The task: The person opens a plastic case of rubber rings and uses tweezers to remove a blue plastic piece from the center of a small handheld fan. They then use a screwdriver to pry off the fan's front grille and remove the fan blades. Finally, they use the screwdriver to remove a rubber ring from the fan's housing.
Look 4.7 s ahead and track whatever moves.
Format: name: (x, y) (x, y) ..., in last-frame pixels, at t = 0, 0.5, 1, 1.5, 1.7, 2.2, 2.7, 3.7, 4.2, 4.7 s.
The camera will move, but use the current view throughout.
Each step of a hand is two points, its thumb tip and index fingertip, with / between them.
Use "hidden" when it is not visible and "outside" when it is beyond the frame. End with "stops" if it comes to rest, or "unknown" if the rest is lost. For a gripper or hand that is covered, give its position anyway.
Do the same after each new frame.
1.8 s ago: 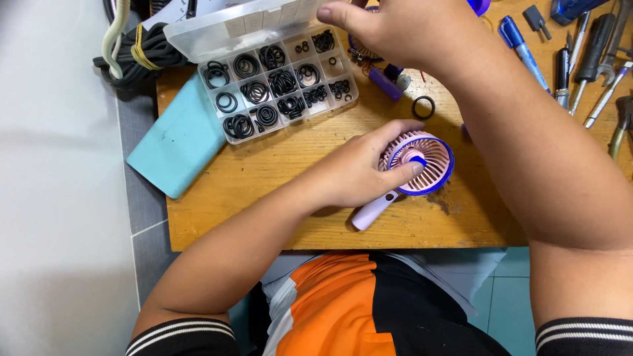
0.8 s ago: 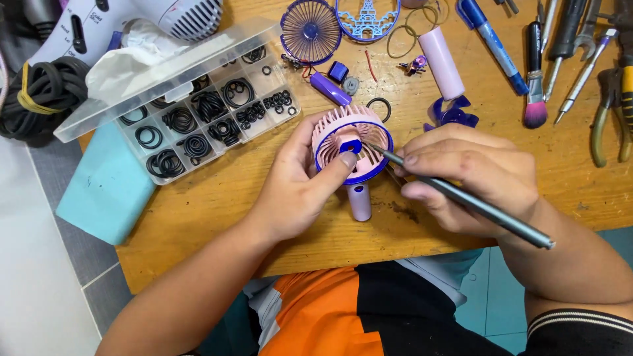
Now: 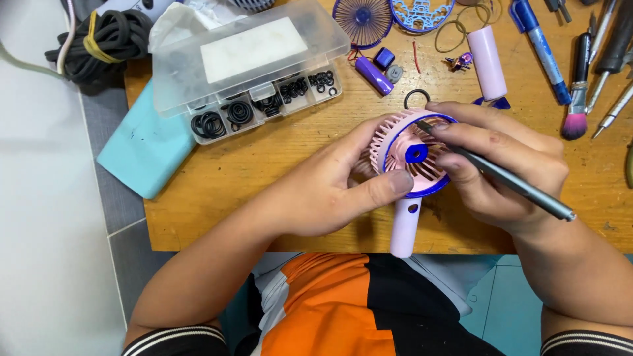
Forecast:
pink handheld fan housing with blue rim: (412, 158) (420, 159) (420, 158) (420, 158) (419, 158) (416, 156) (415, 157) (435, 142) (399, 129) (398, 134)
gray precision screwdriver: (500, 173) (509, 176) (506, 171) (504, 171) (502, 171) (498, 168) (496, 169) (525, 162) (502, 165) (499, 181)
clear plastic case of rubber rings: (257, 87) (258, 85) (251, 83) (203, 87) (193, 86) (204, 71) (227, 94) (236, 94) stops
left hand: (402, 180)/(405, 122) (181, 104)/(177, 75) (74, 14)/(99, 20) outside outside outside/(2, 3) outside (438, 183)/(411, 73) (399, 138)/(389, 84) (398, 145)/(391, 100)
right hand: (442, 159)/(436, 131) (452, 157)/(445, 135) (449, 152)/(443, 132) (448, 154)/(441, 134) (447, 154)/(441, 134) (445, 150)/(438, 132) (443, 151)/(436, 133) (470, 145)/(460, 116) (465, 159)/(462, 133) (449, 175)/(453, 146)

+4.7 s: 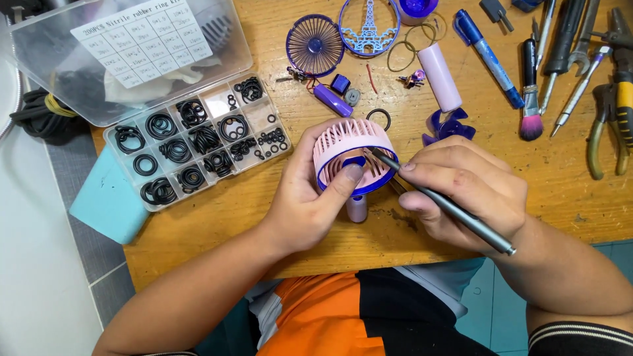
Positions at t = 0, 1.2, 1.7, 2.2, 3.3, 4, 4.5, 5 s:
pink handheld fan housing with blue rim: (355, 159) (356, 163) (357, 166) (359, 169) (363, 176) (363, 169) (357, 153) (362, 157)
gray precision screwdriver: (445, 203) (446, 209) (446, 218) (450, 223) (458, 225) (449, 227) (441, 222) (439, 209)
left hand: (356, 170)/(345, 126) (358, 176)/(348, 136) (358, 179)/(352, 141) (361, 187)/(356, 144) (366, 192)/(360, 146) (366, 180)/(358, 130) (327, 149)/(343, 101) (333, 149)/(351, 110)
right hand: (399, 201)/(402, 171) (404, 197)/(402, 179) (407, 208)/(405, 185) (409, 208)/(405, 190) (403, 204)/(401, 195) (406, 208)/(404, 186) (398, 213)/(402, 195) (390, 202)/(397, 184)

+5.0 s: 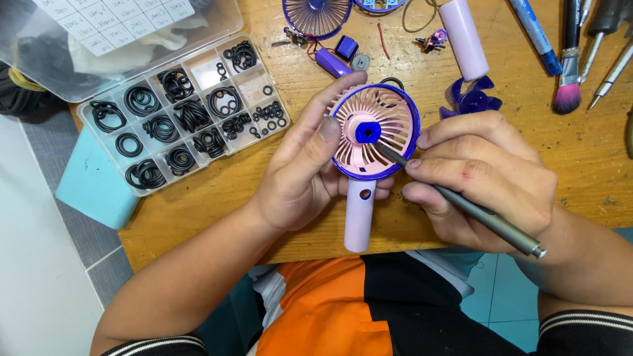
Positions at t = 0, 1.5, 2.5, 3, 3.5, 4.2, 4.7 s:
pink handheld fan housing with blue rim: (370, 136) (386, 165) (378, 142) (374, 142) (386, 167) (379, 169) (388, 168)
gray precision screwdriver: (460, 199) (499, 243) (433, 232) (450, 265) (522, 209) (510, 199) (461, 129)
left hand: (337, 127)/(358, 80) (367, 221)/(376, 128) (354, 172)/(373, 105) (364, 198)/(363, 102) (367, 201)/(382, 137) (370, 185)/(375, 146) (355, 161)/(377, 145)
right hand: (403, 190)/(410, 169) (452, 246)/(436, 207) (381, 226)/(393, 201) (400, 265)/(412, 233) (458, 203)/(447, 173) (436, 199)/(431, 168) (414, 156)/(438, 112)

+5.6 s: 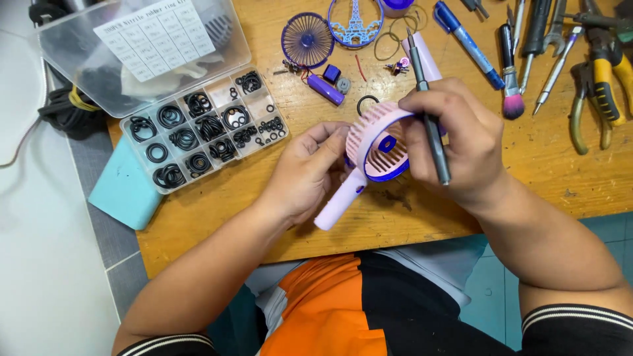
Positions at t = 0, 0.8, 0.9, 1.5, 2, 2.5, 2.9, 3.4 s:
pink handheld fan housing with blue rim: (380, 144) (407, 125) (410, 121) (394, 128) (373, 153) (343, 121) (342, 142) (336, 141)
gray precision screwdriver: (428, 111) (462, 91) (465, 90) (441, 91) (415, 116) (412, 112) (401, 126) (395, 105)
small blue plastic strip: hidden (333, 148) (333, 152) (327, 149) (288, 114) stops
left hand: (346, 136)/(353, 137) (355, 149)/(337, 143) (357, 151)/(338, 149) (338, 148)/(330, 143) (372, 174)/(364, 132) (346, 139)/(335, 116) (344, 149)/(337, 135) (342, 149)/(339, 123)
right hand: (413, 114)/(407, 105) (422, 105)/(444, 93) (433, 97)/(448, 88) (423, 95)/(416, 80) (397, 125)/(390, 109) (404, 123)/(397, 113) (416, 139)/(397, 131) (405, 132)/(397, 123)

